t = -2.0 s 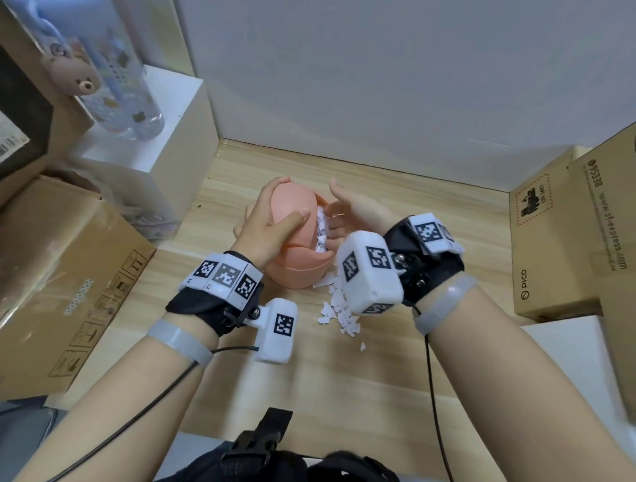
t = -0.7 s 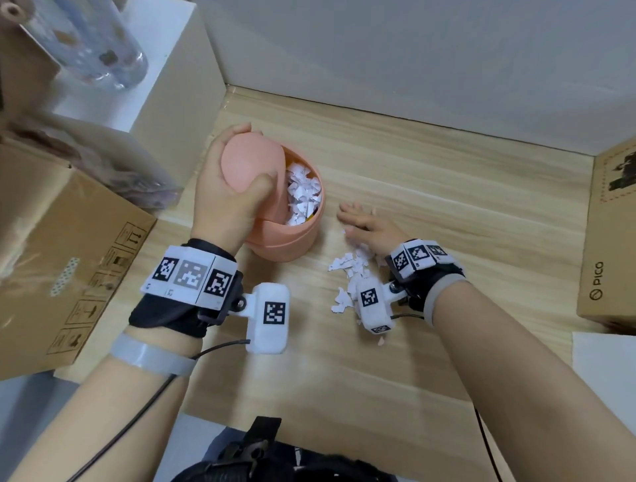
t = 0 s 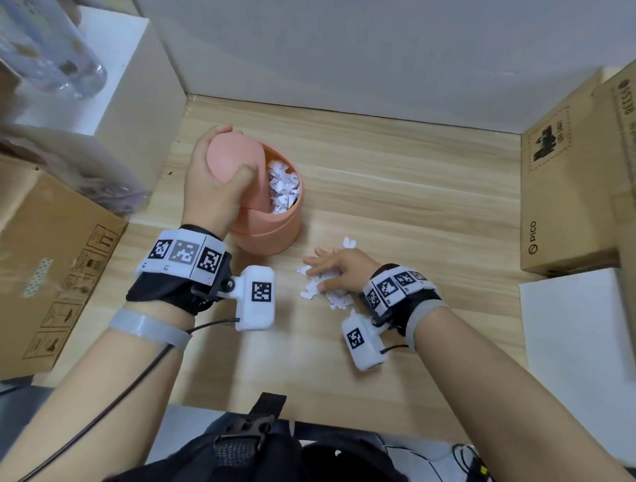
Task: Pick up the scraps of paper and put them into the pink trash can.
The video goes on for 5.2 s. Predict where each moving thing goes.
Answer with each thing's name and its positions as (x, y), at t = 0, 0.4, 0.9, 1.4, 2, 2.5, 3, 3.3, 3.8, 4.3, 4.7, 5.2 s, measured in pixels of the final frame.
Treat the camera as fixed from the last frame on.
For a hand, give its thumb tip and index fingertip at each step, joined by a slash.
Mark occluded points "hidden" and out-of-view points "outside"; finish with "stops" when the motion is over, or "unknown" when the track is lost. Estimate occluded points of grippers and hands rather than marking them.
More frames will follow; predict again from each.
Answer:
large bunch of white paper scraps: (327, 281) (328, 282) (324, 275) (314, 171) hidden hidden hidden hidden hidden hidden hidden hidden
small bunch of white paper scraps: hidden hidden hidden (312, 280) (312, 280) (309, 282) (321, 278) (345, 245) (285, 183) (291, 188) hidden hidden
left hand: (249, 169)/(235, 128) (257, 174)/(244, 131) (257, 173)/(244, 131) (260, 175)/(245, 129) (258, 172)/(245, 129) (258, 175)/(245, 135) (257, 174)/(245, 134) (261, 174)/(246, 133) (260, 171)/(246, 128) (259, 172)/(246, 133) stops
right hand: (317, 287)/(306, 272) (338, 322)/(319, 247) (331, 274)/(319, 272) (298, 185)/(305, 179) (335, 230)/(337, 200) (301, 306)/(301, 266) (323, 282)/(320, 282) (334, 252)/(333, 248) (284, 175)/(276, 169) (348, 243)/(347, 229) (337, 309)/(351, 293) (324, 267)/(337, 243)

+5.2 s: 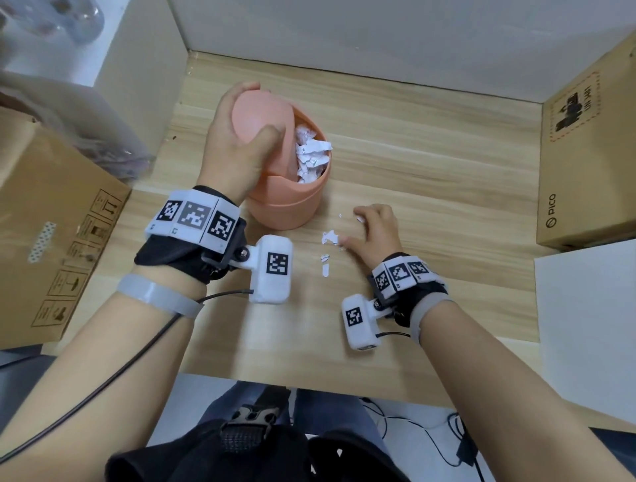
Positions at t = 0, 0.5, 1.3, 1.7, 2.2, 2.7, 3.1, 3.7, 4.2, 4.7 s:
pinch of white paper scraps: (330, 238) (332, 249) (350, 211) (317, 135) hidden hidden hidden hidden hidden hidden
tiny white paper scraps: hidden hidden (336, 254) (336, 254) (336, 254) (338, 253) (339, 254) (324, 258) (330, 226) (339, 209)
right hand: (338, 239)/(351, 215) (325, 259)/(323, 245) (346, 204)/(347, 198) (322, 132)/(305, 131) (350, 253)/(348, 242) (338, 257)/(343, 254) (336, 255)/(339, 256) (318, 263)/(317, 249) (325, 229)/(327, 228) (337, 211)/(334, 218)

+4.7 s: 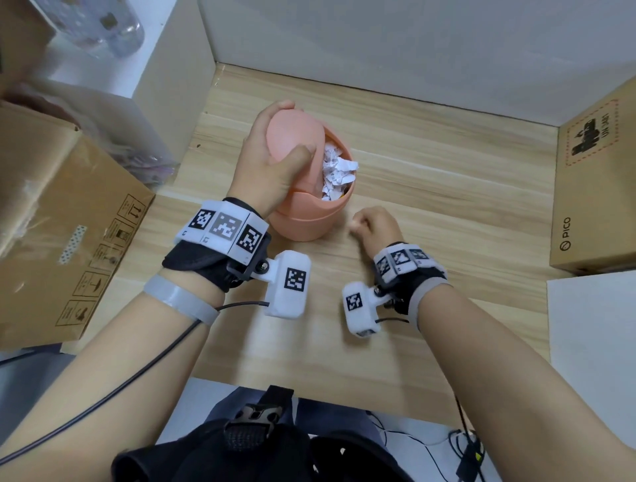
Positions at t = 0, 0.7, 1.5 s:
tiny white paper scraps: (357, 224) (340, 152) hidden
left hand: (311, 149)/(297, 107) (313, 147)/(300, 101) (317, 143)/(304, 91)
right hand: (354, 224)/(351, 231) (345, 168)/(333, 146) (322, 86)/(296, 160)

